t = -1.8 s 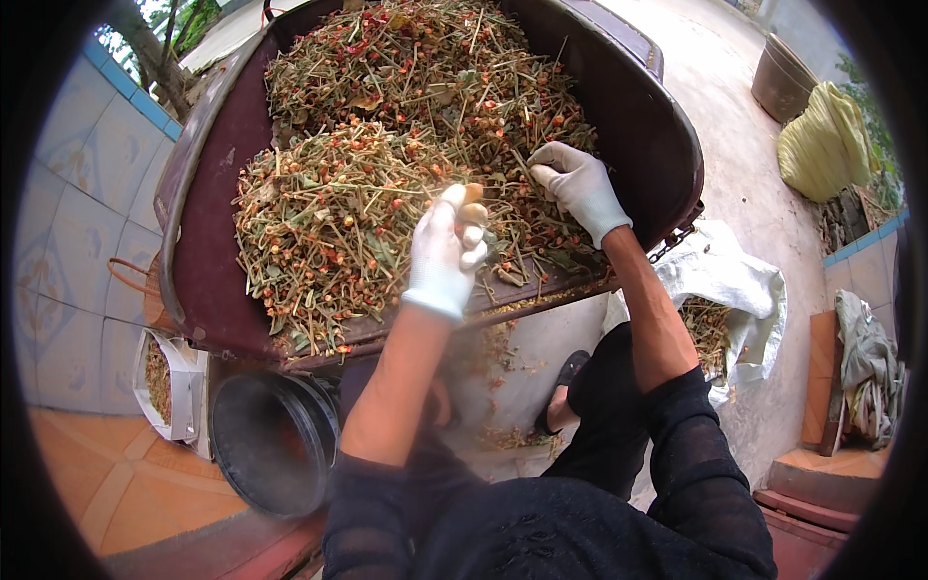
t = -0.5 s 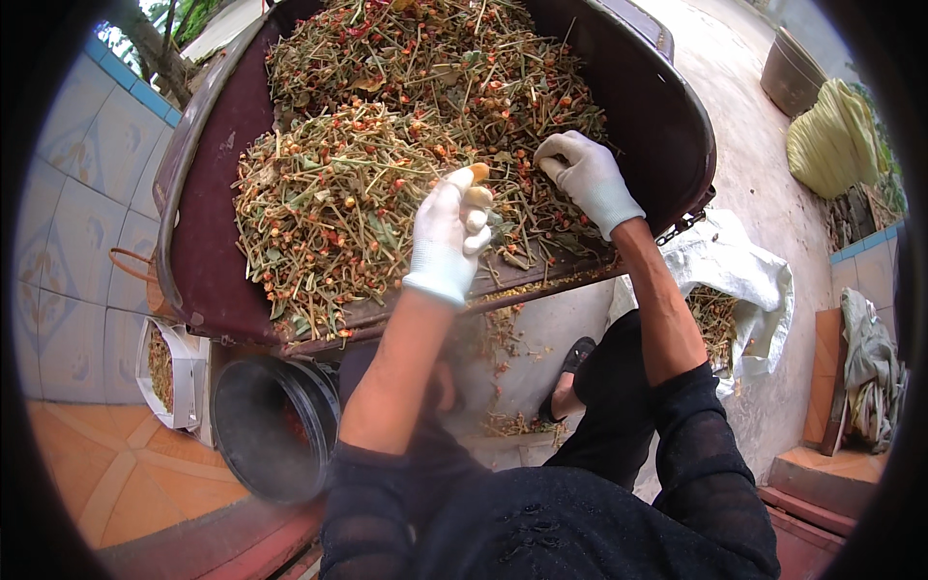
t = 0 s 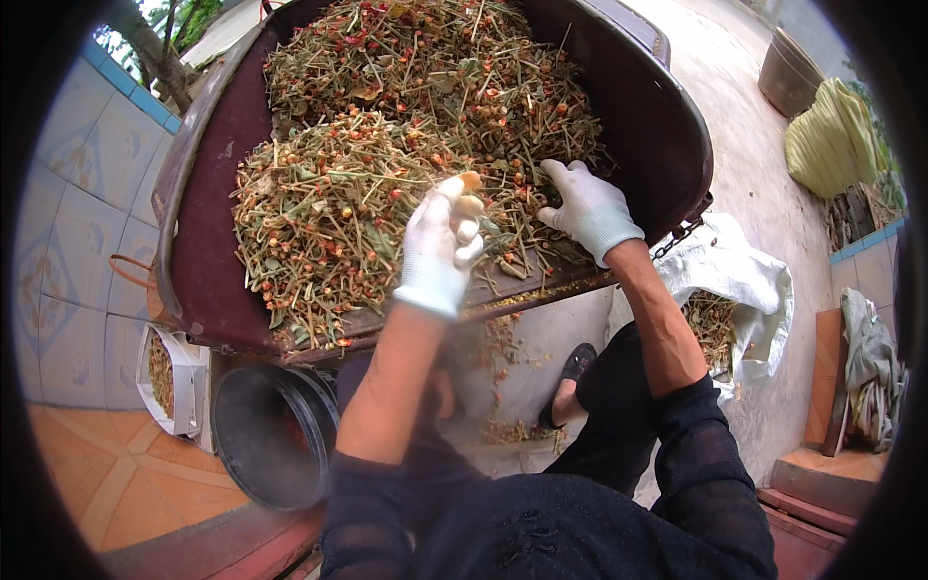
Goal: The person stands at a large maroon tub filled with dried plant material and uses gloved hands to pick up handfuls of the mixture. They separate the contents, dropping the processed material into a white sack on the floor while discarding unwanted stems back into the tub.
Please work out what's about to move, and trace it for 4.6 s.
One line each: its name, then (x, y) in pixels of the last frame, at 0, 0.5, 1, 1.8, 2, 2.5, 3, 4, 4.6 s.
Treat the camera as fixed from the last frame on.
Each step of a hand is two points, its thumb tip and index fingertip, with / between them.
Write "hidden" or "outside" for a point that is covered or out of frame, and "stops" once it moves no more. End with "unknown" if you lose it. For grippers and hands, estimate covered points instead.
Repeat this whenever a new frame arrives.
thin dried stalk with a bud: hidden hidden (558, 164) (513, 165) (497, 171) (493, 180) (499, 182) (496, 183) (505, 173)
left hand: (454, 181)/(469, 180) (464, 186)/(487, 190) (454, 183)/(477, 184) (467, 189)/(488, 190) (487, 193)/(503, 194) (501, 192)/(498, 198) (496, 190)/(502, 198) (490, 194)/(492, 201) (456, 192)/(473, 188)
right hand: (546, 214)/(552, 172) (517, 128)/(504, 106) (573, 166)/(556, 153) (535, 170)/(521, 164) (529, 178)/(508, 172) (514, 187)/(505, 180) (518, 178)/(510, 178) (513, 185)/(505, 187) (529, 169)/(521, 173)

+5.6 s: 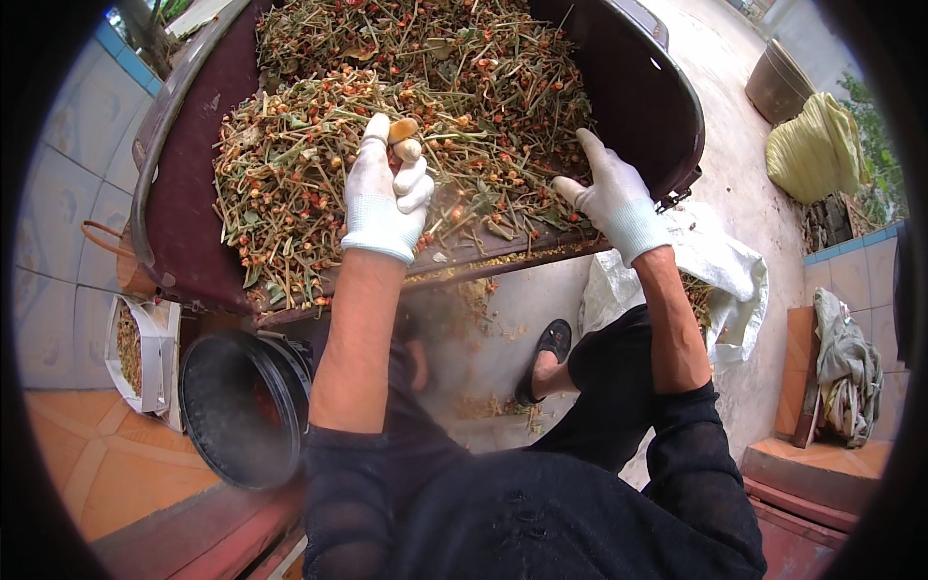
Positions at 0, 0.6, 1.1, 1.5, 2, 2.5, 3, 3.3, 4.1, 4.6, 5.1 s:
small dried berry sprig: hidden hidden hidden hidden hidden hidden (522, 103) (516, 112) (484, 141) (490, 144) (501, 140)
left hand: (376, 120)/(409, 126) (376, 131)/(396, 134) (378, 133)/(402, 137) (370, 137)/(395, 139) (399, 137)/(422, 138) (406, 139)/(433, 141) (422, 140)/(446, 142) (458, 142)/(477, 146) (478, 144)/(482, 149) (481, 144)/(488, 150) (467, 150)/(483, 146)
right hand: (559, 181)/(584, 132) (556, 126)/(588, 86) (496, 107)/(502, 84) (465, 164)/(462, 136) (514, 102)/(517, 91) (532, 99)/(528, 92) (527, 108)/(527, 104) (534, 109)/(523, 97) (494, 154)/(492, 135) (502, 147)/(498, 140) (518, 132)/(508, 134)

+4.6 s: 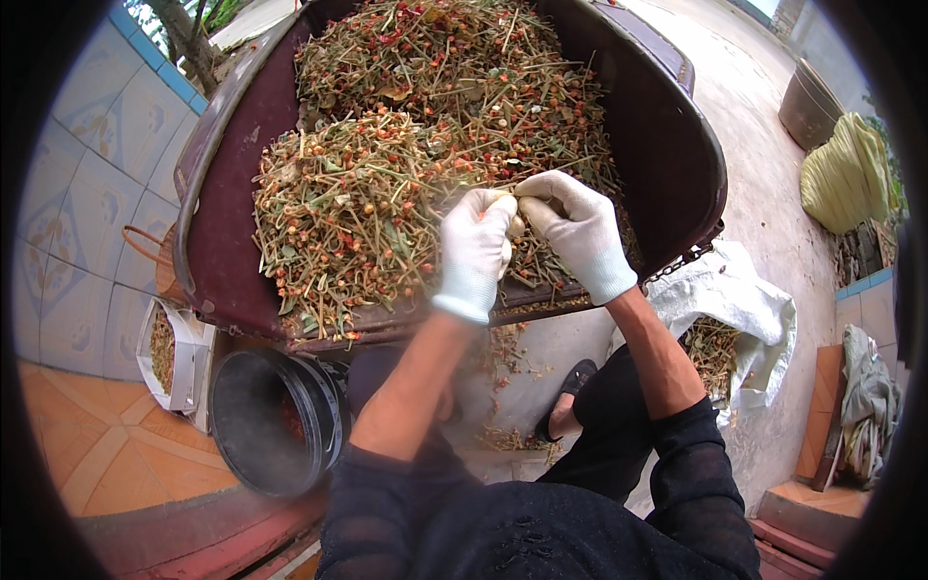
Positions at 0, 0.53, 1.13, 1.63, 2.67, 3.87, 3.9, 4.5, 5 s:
small dried berry sprig: hidden hidden hidden hidden (506, 174) (521, 195) (520, 196) (510, 229) hidden
left hand: (507, 196)/(514, 201) (493, 201)/(508, 198) (412, 182)/(432, 186) (428, 183)/(455, 187) (427, 182)/(453, 184) (511, 198)/(512, 191) (512, 199)/(513, 193) (480, 208)/(493, 211) (449, 203)/(466, 191)
right hand: (526, 200)/(523, 192) (542, 184)/(533, 185) (522, 166)/(516, 155) (515, 169)/(513, 163) (513, 176)/(508, 167) (526, 200)/(522, 203) (525, 202)/(520, 205) (512, 239)/(508, 238) (533, 153)/(532, 143)

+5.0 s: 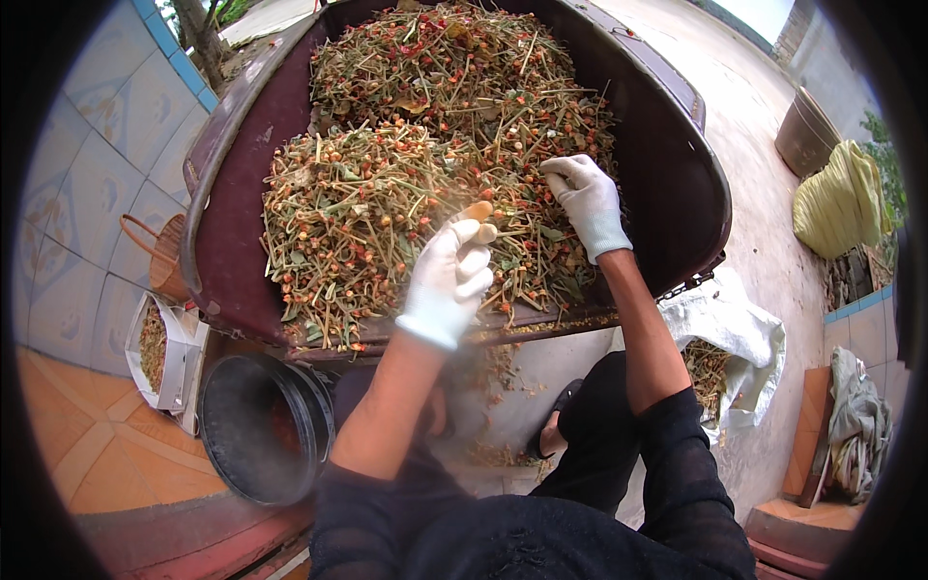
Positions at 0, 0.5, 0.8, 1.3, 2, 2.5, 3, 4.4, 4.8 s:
small dried berry cluster: hidden hidden hidden hidden hidden (563, 197) (571, 187) (545, 210) (542, 211)
left hand: (465, 221)/(482, 210) (451, 219)/(468, 208) (465, 219)/(483, 209) (473, 222)/(490, 212) (482, 224)/(498, 215) (489, 224)/(504, 217) (516, 222)/(525, 217) (517, 208)/(511, 208) (516, 210)/(521, 206)
right hand: (546, 176)/(545, 166) (566, 203)/(562, 199) (578, 198)/(573, 192) (567, 206)/(562, 189) (566, 208)/(563, 199) (568, 200)/(566, 191) (579, 190)/(564, 184) (555, 213)/(551, 216) (552, 216)/(547, 223)

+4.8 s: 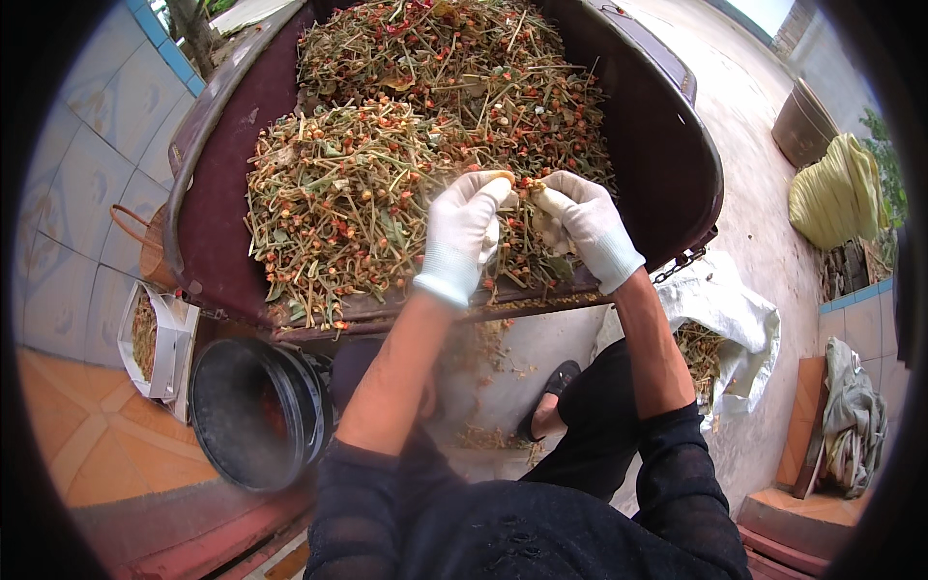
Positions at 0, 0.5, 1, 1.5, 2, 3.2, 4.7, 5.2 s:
heap of dried stems with orange berries: (349, 203) (349, 203) (349, 203) (349, 203) (349, 203) (390, 211) (361, 197) (343, 201)
left hand: (500, 183)/(505, 179) (517, 192)/(511, 191) (319, 222)/(342, 210) (228, 373)/(201, 350) (457, 297)/(450, 271) (401, 159)/(410, 139) (296, 122)/(297, 118) (264, 135)/(251, 118)
right hand: (538, 189)/(533, 197) (537, 201)/(534, 210) (583, 181)/(580, 173) (525, 200)/(513, 188) (523, 204)/(516, 194) (568, 171)/(563, 160) (517, 179)/(513, 172) (504, 172)/(502, 163)

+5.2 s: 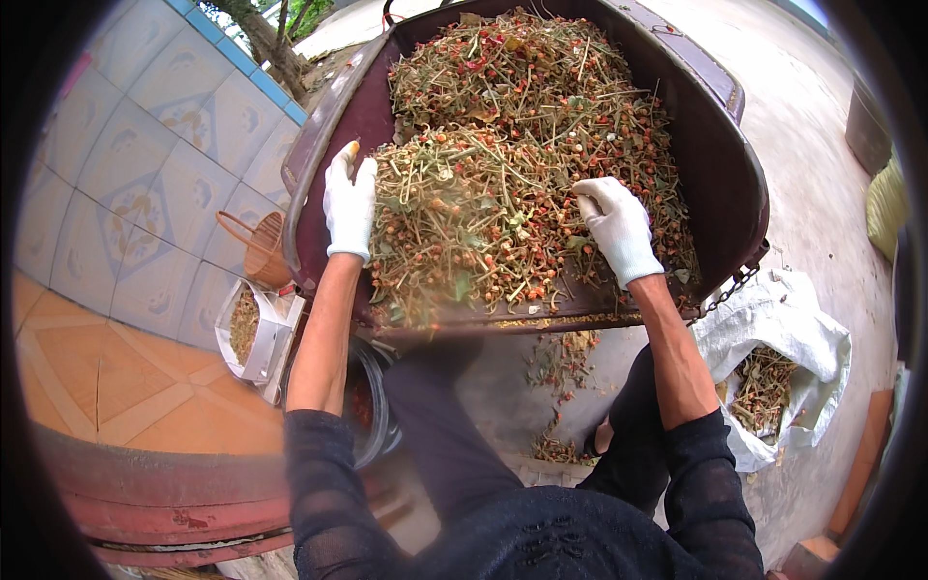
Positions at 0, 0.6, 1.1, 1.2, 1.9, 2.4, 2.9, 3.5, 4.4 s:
heap of dried stems with orange berries: (442, 220) (448, 217) (449, 218) (454, 213) (464, 222) (449, 219) (446, 228) (448, 218) (447, 210)
left hand: (370, 161)/(357, 146) (422, 140)/(414, 133) (389, 142)/(391, 129) (444, 147)/(445, 133) (503, 155)/(497, 137) (391, 135)/(390, 113) (476, 180)/(470, 167) (456, 144)/(472, 132) (506, 139)/(502, 153)
right hand: (583, 196)/(581, 188) (588, 198)/(585, 189) (599, 187)/(596, 176) (628, 171)/(625, 157) (661, 167)/(655, 156) (646, 169)/(639, 159) (627, 176)/(619, 168) (617, 181)/(610, 172) (606, 183)/(601, 173)

